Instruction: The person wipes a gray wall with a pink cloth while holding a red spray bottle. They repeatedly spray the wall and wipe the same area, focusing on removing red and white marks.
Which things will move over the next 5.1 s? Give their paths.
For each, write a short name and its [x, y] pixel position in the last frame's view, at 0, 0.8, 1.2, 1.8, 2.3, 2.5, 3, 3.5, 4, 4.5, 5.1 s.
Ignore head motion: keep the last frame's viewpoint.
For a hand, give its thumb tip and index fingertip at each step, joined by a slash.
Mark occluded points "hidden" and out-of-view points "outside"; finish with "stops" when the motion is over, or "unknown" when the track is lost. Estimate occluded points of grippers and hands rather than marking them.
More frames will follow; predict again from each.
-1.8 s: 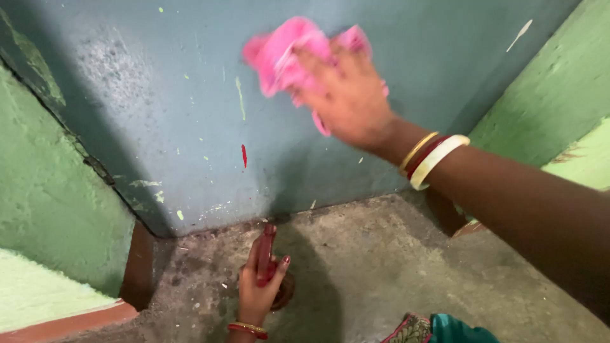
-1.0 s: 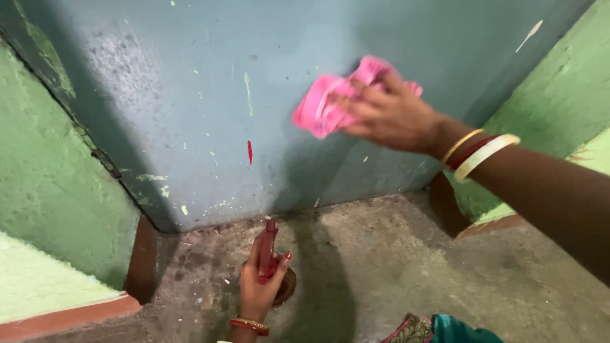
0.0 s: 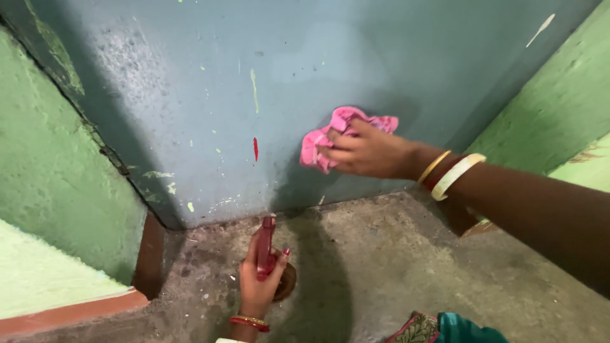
pink cloth: [338, 136] [332, 73] [342, 123] [356, 44] [312, 143] [324, 92] [337, 28] [311, 146] [358, 20] [294, 111] [345, 133]
right hand: [359, 159]/[334, 155] [346, 99]/[327, 98] [367, 141]/[333, 145] [361, 79]/[353, 59] [327, 166]/[303, 161] [335, 122]/[311, 111] [352, 54]/[329, 31] [327, 167]/[307, 163] [375, 26]/outside [308, 142]/[284, 132] [368, 156]/[334, 157]

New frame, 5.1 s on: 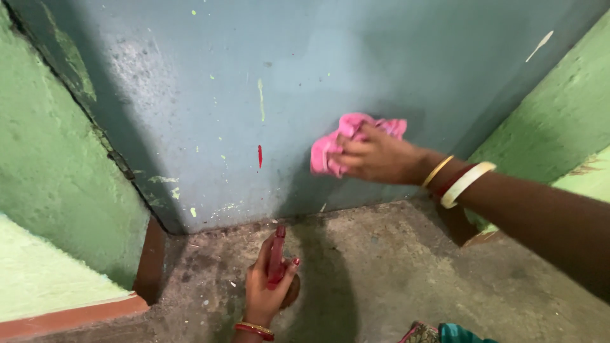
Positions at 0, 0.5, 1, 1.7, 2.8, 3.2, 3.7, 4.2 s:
pink cloth: [347, 141] [374, 35] [327, 140] [391, 16] [387, 28] [356, 106] [368, 75] [372, 106]
red spray bottle: [279, 272] [280, 275] [277, 276] [281, 278] [267, 279] [260, 274] [267, 305] [264, 324]
left hand: [294, 262]/[276, 233] [296, 266]/[277, 237] [293, 266]/[275, 237] [295, 268]/[276, 240] [280, 272]/[264, 244] [270, 271]/[245, 243] [280, 291]/[265, 277] [278, 312]/[255, 287]
right hand: [369, 163]/[336, 164] [393, 58]/[385, 42] [339, 164]/[317, 156] [408, 38]/[399, 14] [402, 63]/[390, 43] [371, 133]/[354, 127] [381, 106]/[360, 91] [386, 130]/[365, 127]

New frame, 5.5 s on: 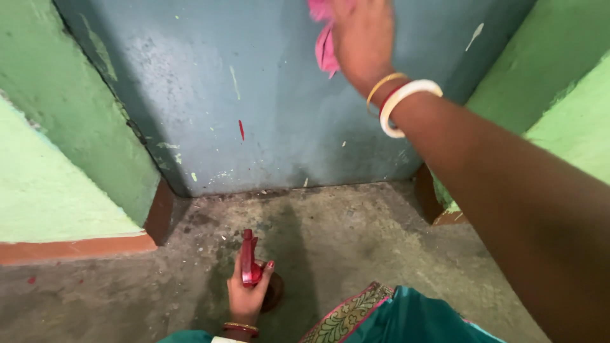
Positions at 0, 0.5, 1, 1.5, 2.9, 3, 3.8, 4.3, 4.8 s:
pink cloth: [328, 30] [316, 40] [319, 12] [326, 47] [371, 24] [362, 23] outside outside outside
red spray bottle: [257, 275] [256, 273] [251, 276] [249, 278] [255, 96] [255, 98] [274, 141] [271, 167] [245, 184]
left hand: [271, 265]/[249, 242] [271, 263]/[247, 244] [264, 267]/[238, 249] [263, 268]/[236, 252] [289, 70]/[276, 59] [292, 72]/[278, 63] [301, 100]/[280, 89] [291, 133]/[273, 112] [265, 151]/[240, 138]
right hand: [339, 21]/[335, 8] [339, 76]/[318, 60] [328, 36]/[317, 18] [341, 77]/[323, 67] [380, 49]/[368, 30] [372, 50]/[360, 31] outside [352, 14]/outside outside

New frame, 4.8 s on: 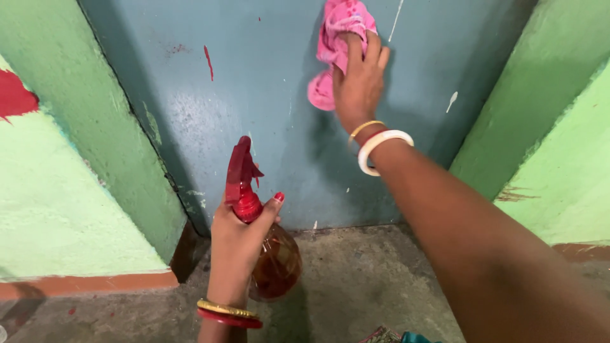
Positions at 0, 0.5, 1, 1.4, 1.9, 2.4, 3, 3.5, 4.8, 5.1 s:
pink cloth: [341, 46] [286, 143] [366, 41] [326, 127] [365, 43] [323, 132] [350, 30] [280, 114] [329, 140] [371, 61]
red spray bottle: [260, 227] [255, 235] [281, 238] [275, 237] [275, 240] [277, 244] [270, 241] [263, 242] [267, 248] [275, 241]
left hand: [278, 198]/[258, 187] [271, 211]/[257, 216] [304, 213]/[283, 188] [299, 214]/[275, 191] [298, 216]/[279, 194] [300, 220]/[277, 186] [291, 219]/[270, 199] [287, 220]/[268, 197] [292, 221]/[264, 178] [299, 217]/[279, 193]
right hand: [336, 71]/[341, 41] [297, 161]/[294, 161] [356, 59]/[366, 28] [336, 146]/[320, 143] [364, 72]/[364, 40] [335, 154]/[327, 152] [346, 52]/[346, 15] [287, 137]/[276, 130] [342, 158]/[334, 157] [376, 82]/[363, 65]

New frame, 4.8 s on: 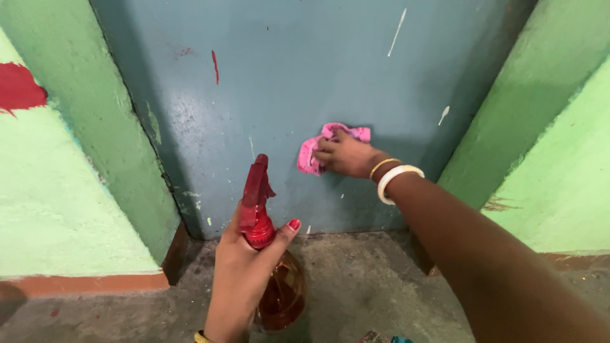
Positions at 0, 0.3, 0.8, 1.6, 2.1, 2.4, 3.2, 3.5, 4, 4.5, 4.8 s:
pink cloth: [326, 147] [370, 72] [330, 146] [333, 107] [350, 88] [354, 73] [358, 87] [341, 111] [333, 132] [340, 119] [380, 63]
red spray bottle: [270, 250] [276, 243] [287, 245] [282, 244] [277, 247] [276, 249] [279, 248] [280, 245] [188, 220] [288, 237] [282, 235]
left hand: [295, 224]/[268, 181] [301, 220]/[281, 196] [313, 223]/[292, 196] [307, 222]/[285, 195] [302, 223]/[281, 198] [301, 225]/[279, 200] [302, 226]/[282, 198] [305, 222]/[280, 193] [205, 197]/[165, 180] [312, 213]/[276, 175] [308, 213]/[276, 186]
right hand: [338, 165]/[330, 163] [375, 93]/[363, 76] [344, 161]/[331, 159] [344, 135]/[323, 125] [360, 109]/[349, 94] [358, 99]/[347, 83] [362, 108]/[356, 91] [351, 140]/[335, 120] [340, 152]/[331, 150] [354, 146]/[340, 134] [379, 86]/[383, 56]

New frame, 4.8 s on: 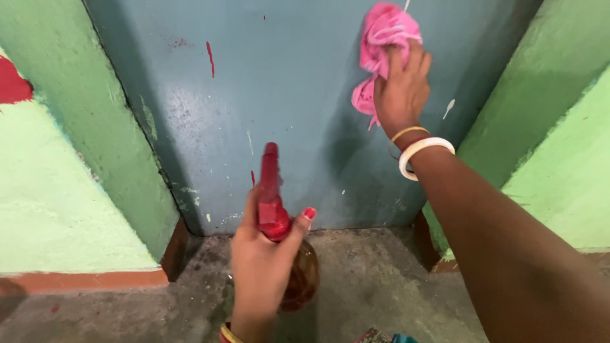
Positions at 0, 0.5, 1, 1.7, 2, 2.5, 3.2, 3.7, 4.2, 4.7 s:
pink cloth: [383, 55] [314, 140] [351, 31] [328, 119] [375, 44] [338, 115] [364, 49] [366, 49] [332, 75] [346, 88]
red spray bottle: [283, 235] [281, 236] [278, 237] [277, 244] [280, 242] [280, 245] [263, 294] [291, 260] [286, 239] [283, 248]
left hand: [310, 212]/[276, 185] [306, 212]/[278, 186] [300, 213]/[273, 189] [301, 218]/[272, 194] [302, 217]/[277, 193] [303, 219]/[276, 196] [281, 278]/[253, 242] [311, 243]/[276, 214] [308, 222]/[274, 195] [306, 230]/[277, 202]
right hand: [382, 80]/[387, 49] [324, 159]/[317, 156] [360, 53]/[352, 19] [335, 143]/[327, 139] [382, 65]/[375, 38] [345, 142]/[333, 132] [372, 77]/[360, 48] [372, 77]/[361, 46] [346, 98]/[331, 82] [354, 116]/[339, 96]

